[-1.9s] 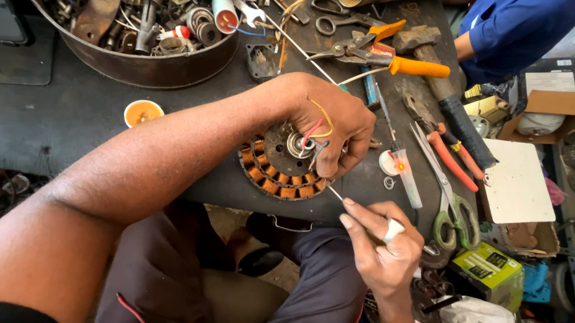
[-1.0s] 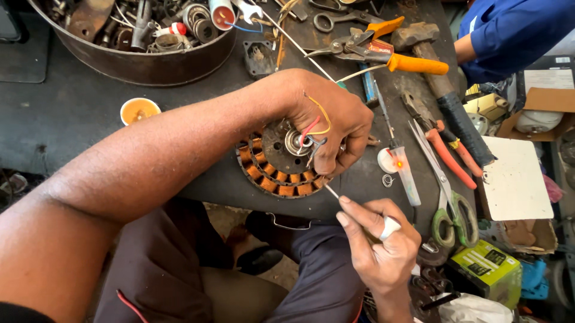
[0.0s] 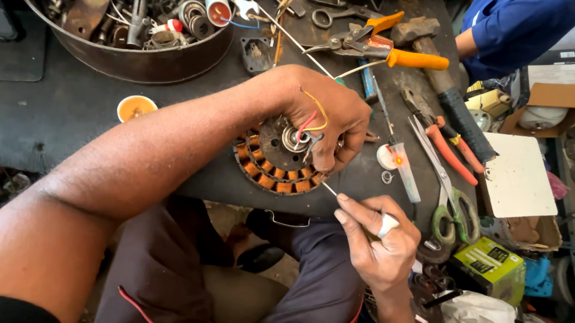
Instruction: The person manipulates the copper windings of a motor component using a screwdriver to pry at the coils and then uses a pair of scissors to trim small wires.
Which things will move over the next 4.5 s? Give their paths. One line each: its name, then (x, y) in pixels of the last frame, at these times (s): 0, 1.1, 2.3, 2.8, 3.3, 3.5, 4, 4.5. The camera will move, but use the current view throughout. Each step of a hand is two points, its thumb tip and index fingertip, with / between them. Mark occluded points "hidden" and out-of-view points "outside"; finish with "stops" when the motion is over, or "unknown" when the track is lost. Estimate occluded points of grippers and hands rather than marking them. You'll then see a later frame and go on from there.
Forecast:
small yellow-handled screwdriver: (350, 207) (350, 208) (339, 210) (344, 173) stops
soldering iron with translucent handle: (396, 149) (396, 149) (396, 149) (397, 149) (410, 157) (420, 224) (417, 254) (414, 249)
round motor stator with copper windings: (281, 154) (280, 155) (280, 154) (280, 154) (273, 159) (273, 164) (276, 149) (276, 150)
left hand: (317, 169)/(323, 171) (314, 168)/(324, 171) (316, 171)/(325, 173) (316, 171)/(326, 173) (308, 177)/(318, 179) (305, 180)/(316, 183) (308, 167)/(319, 168) (308, 169)/(318, 171)
right hand: (341, 210)/(346, 195) (342, 213)/(347, 197) (343, 219)/(346, 202) (384, 172)/(407, 150) (406, 171)/(420, 154) (425, 238)/(428, 220) (430, 278)/(428, 261) (427, 271)/(423, 254)

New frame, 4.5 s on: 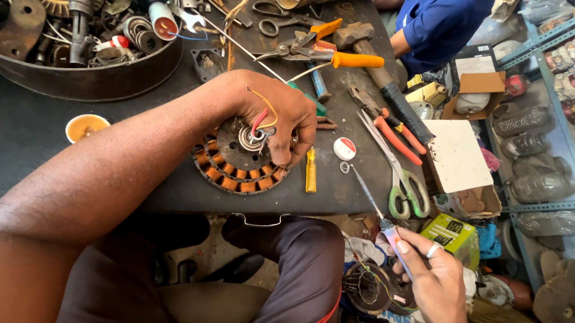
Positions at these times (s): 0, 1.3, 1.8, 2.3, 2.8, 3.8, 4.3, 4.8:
soldering iron with translucent handle: (387, 227) (355, 231) (348, 225) (348, 224) (347, 225) (355, 223) (351, 226) (351, 225)
right hand: (401, 245)/(396, 230) (372, 251)/(375, 231) (366, 242)/(369, 227) (366, 240)/(366, 227) (363, 243)/(364, 232) (377, 253)/(367, 237) (374, 249)/(355, 240) (375, 247)/(358, 238)

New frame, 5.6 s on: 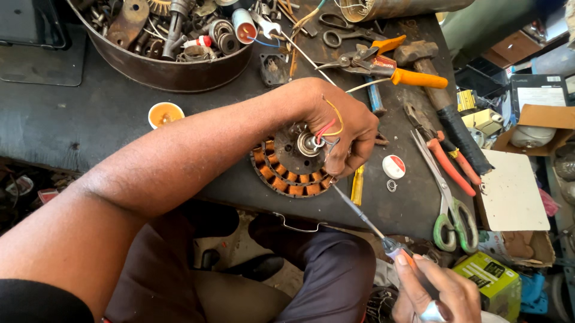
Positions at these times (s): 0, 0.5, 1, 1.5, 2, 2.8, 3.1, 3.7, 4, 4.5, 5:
soldering iron with translucent handle: (390, 245) (386, 244) (392, 244) (398, 248) (390, 243) (386, 245) (390, 244) (392, 244) (389, 244) (391, 250) (390, 261)
right hand: (408, 270)/(400, 259) (405, 266)/(400, 252) (413, 286)/(400, 265) (421, 283)/(413, 262) (411, 275)/(405, 250) (413, 282)/(398, 261) (407, 269)/(400, 263) (411, 261)/(400, 260) (413, 274)/(398, 260) (407, 282)/(401, 266) (404, 284)/(403, 269)

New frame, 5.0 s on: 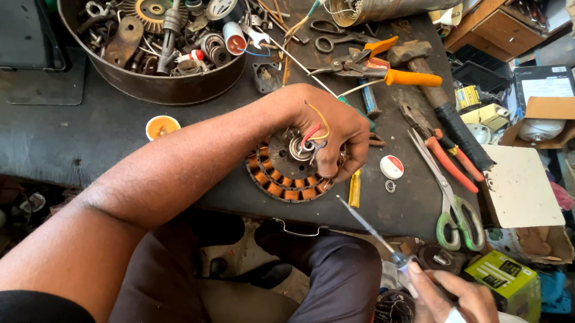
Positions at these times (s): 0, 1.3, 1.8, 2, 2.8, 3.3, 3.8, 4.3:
soldering iron with translucent handle: (399, 259) (452, 221) (440, 177) (434, 179) (423, 189) stops
round motor stator with copper windings: (292, 162) (281, 165) (301, 150) (301, 150) (285, 147) (290, 151) stops
left hand: (323, 176)/(334, 181) (314, 184)/(338, 184) (365, 131)/(373, 126) (375, 90)/(380, 79) (256, 201)/(238, 140) (253, 195)/(244, 151) (255, 198)/(245, 155) (256, 199)/(252, 157)
right hand: (416, 283)/(413, 267) (448, 250)/(461, 234) (431, 197)/(442, 181) (419, 196)/(429, 177) (289, 198)/(309, 167) (289, 200)/(293, 175) (289, 201)/(292, 188) (294, 201)/(309, 178)

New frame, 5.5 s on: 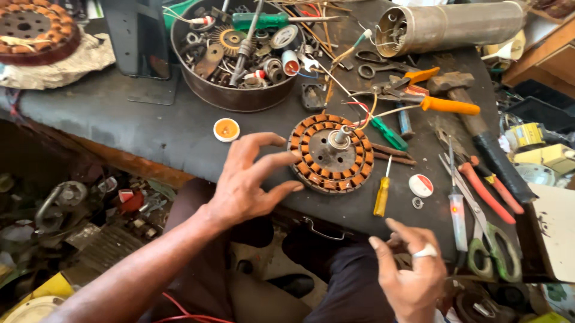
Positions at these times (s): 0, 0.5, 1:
round motor stator with copper windings: (330, 153) (314, 152) (340, 138)
left hand: (296, 190)/(294, 157) (291, 191)/(302, 178) (273, 171)/(250, 138)
right hand: (377, 238)/(393, 222) (363, 230)/(375, 218) (424, 188)/(445, 178)

